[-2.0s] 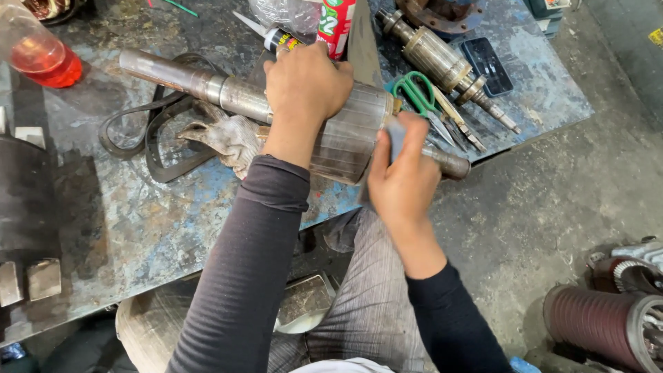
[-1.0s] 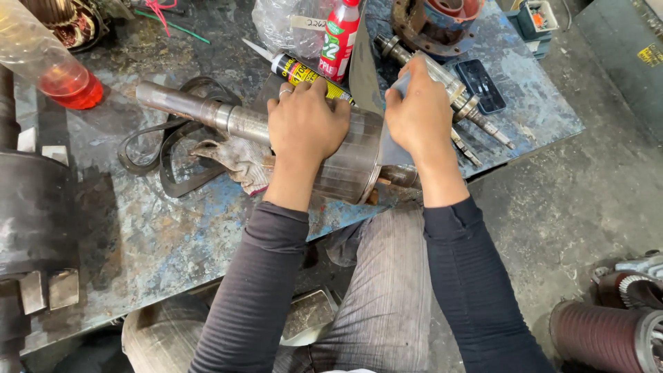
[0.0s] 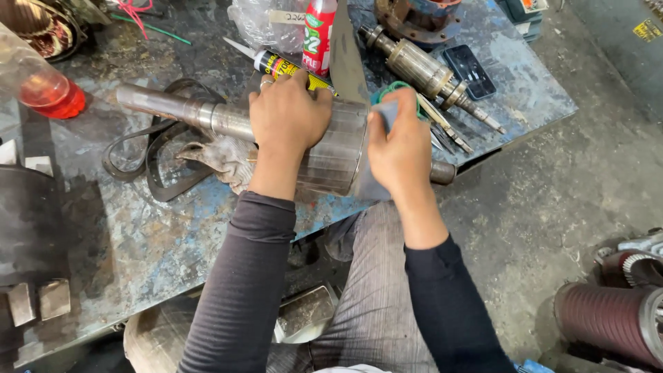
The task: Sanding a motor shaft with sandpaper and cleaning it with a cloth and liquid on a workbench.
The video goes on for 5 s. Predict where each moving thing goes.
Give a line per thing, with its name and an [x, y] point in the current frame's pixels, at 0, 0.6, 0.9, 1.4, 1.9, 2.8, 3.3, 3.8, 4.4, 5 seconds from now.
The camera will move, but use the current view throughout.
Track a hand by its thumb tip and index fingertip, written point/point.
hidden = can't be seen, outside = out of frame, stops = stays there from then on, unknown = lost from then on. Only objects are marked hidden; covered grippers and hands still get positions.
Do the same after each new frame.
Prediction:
silver motor rotor with shaft: [319, 143] [318, 146] [321, 146] [319, 143] [318, 144] [320, 144] [318, 136] [319, 132] [321, 134] [310, 160]
folded gray sandpaper: [376, 155] [382, 125] [368, 188] [377, 134] [374, 156] [376, 104] [376, 139] [359, 187] [343, 242] [495, 130]
left hand: [321, 90]/[305, 94] [316, 96]/[303, 96] [318, 95]/[305, 94] [317, 96]/[304, 94] [317, 94]/[305, 92] [316, 94]/[302, 100] [320, 77]/[306, 84] [327, 71]/[307, 77] [318, 73]/[309, 86] [298, 163]/[290, 142]
right hand: [374, 112]/[385, 107] [379, 86]/[389, 82] [365, 150]/[379, 137] [373, 94]/[385, 90] [368, 119]/[379, 110] [364, 76]/[375, 75] [372, 107]/[387, 98] [356, 171]/[370, 159] [341, 234]/[347, 217] [500, 120]/[548, 99]

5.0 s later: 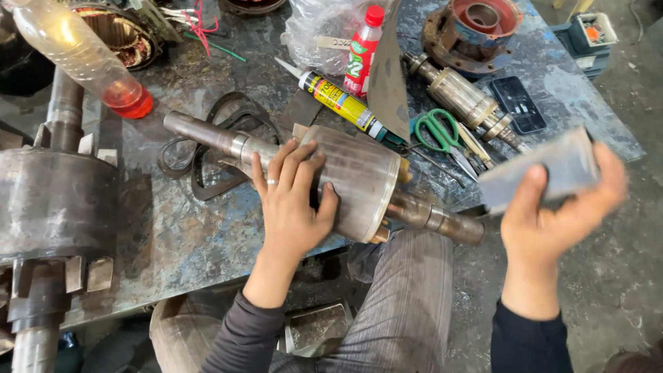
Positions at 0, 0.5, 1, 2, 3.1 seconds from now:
silver motor rotor with shaft: [340, 182] [335, 201] [353, 184] [307, 197] [256, 215]
folded gray sandpaper: [539, 173] [406, 177] stops
left hand: [328, 184]/[324, 163] [300, 196]/[293, 169] [346, 141]/[353, 120] [291, 207]/[279, 168] [282, 268]/[266, 209]
right hand: [540, 166]/[597, 150] [405, 251]/[409, 242] [366, 281]/[368, 277] unknown

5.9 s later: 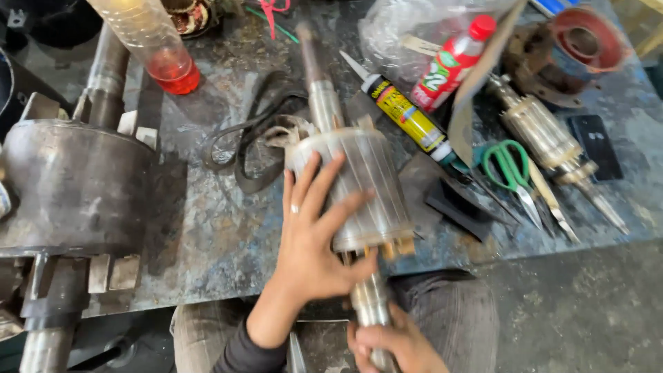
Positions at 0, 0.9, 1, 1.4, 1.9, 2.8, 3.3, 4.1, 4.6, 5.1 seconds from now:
silver motor rotor with shaft: [349, 192] [363, 199] [362, 204] [352, 194] [364, 201] [278, 209] [257, 228] [277, 230] [314, 221] [300, 223]
dirty white cloth glove: [287, 132] [287, 132] [287, 132] [287, 132] [287, 132] [287, 132] [287, 132] [432, 294] outside [470, 252]
left hand: [373, 250]/[372, 197] [383, 248]/[382, 202] [381, 249]/[377, 202] [376, 251]/[374, 206] [383, 265]/[366, 212] [230, 308]/[216, 254] [269, 294]/[241, 245] [319, 278]/[299, 240] [358, 260]/[365, 235] [331, 264]/[340, 240]
right hand: [360, 336]/[349, 307] [383, 338]/[360, 316] [390, 348]/[359, 338] [376, 331]/[359, 325] [378, 347]/[360, 316] outside/[285, 344] [353, 174]/[361, 158] [462, 272]/[450, 237] [541, 335]/[543, 348] [448, 233]/[437, 217]

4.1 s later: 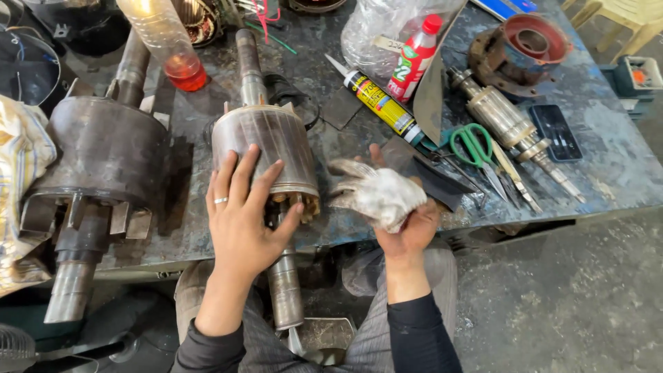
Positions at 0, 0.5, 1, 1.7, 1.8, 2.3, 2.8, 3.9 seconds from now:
silver motor rotor with shaft: [264, 157] [292, 157] [281, 154] [290, 154] [295, 157] [326, 148] [339, 134] [354, 144]
dirty white cloth glove: [381, 195] [443, 221] [421, 179] [373, 200] [378, 204] [442, 230] [365, 276] [387, 282]
clear plastic bottle with red liquid: [164, 36] [164, 36] [164, 36] [164, 36] [164, 36] [164, 36] [164, 36] [283, 160]
left hand: [298, 200]/[281, 167] [333, 194]/[336, 170] [309, 193]/[314, 168] [324, 193]/[341, 166] [334, 195]/[353, 163] [324, 158]/[317, 122] [268, 85]/[236, 53] [307, 183]/[274, 144]
right hand: [417, 200]/[409, 175] [470, 228]/[470, 236] [413, 183]/[402, 167] [370, 208]/[362, 221] [380, 216]/[373, 230] [469, 247]/[476, 248] [367, 273]/[369, 288] [372, 272]/[379, 282]

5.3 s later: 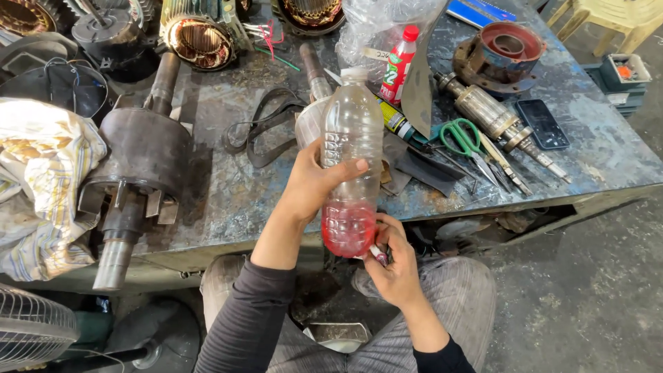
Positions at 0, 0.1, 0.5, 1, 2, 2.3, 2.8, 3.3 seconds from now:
silver motor rotor with shaft: [323, 124] [321, 125] [339, 138] stops
dirty white cloth glove: [378, 253] [377, 253] [405, 264] [380, 224] [425, 209] [390, 234] [430, 239] [436, 255]
clear plastic bottle with red liquid: [351, 166] [347, 170] [298, 243] [240, 256] [259, 252] [282, 257] [322, 232] [358, 238]
left hand: [372, 167]/[360, 149] [360, 171]/[358, 152] [308, 258]/[308, 216] [261, 284]/[232, 232] [278, 279]/[250, 227] [299, 286]/[270, 232] [327, 260]/[330, 205] [356, 267]/[366, 213]
right hand: [364, 248]/[377, 252] [366, 256]/[379, 257] [425, 244]/[420, 236] [394, 213]/[400, 189] [450, 233]/[446, 239] [406, 240]/[390, 227] [467, 241]/[461, 248] [461, 252]/[451, 240]

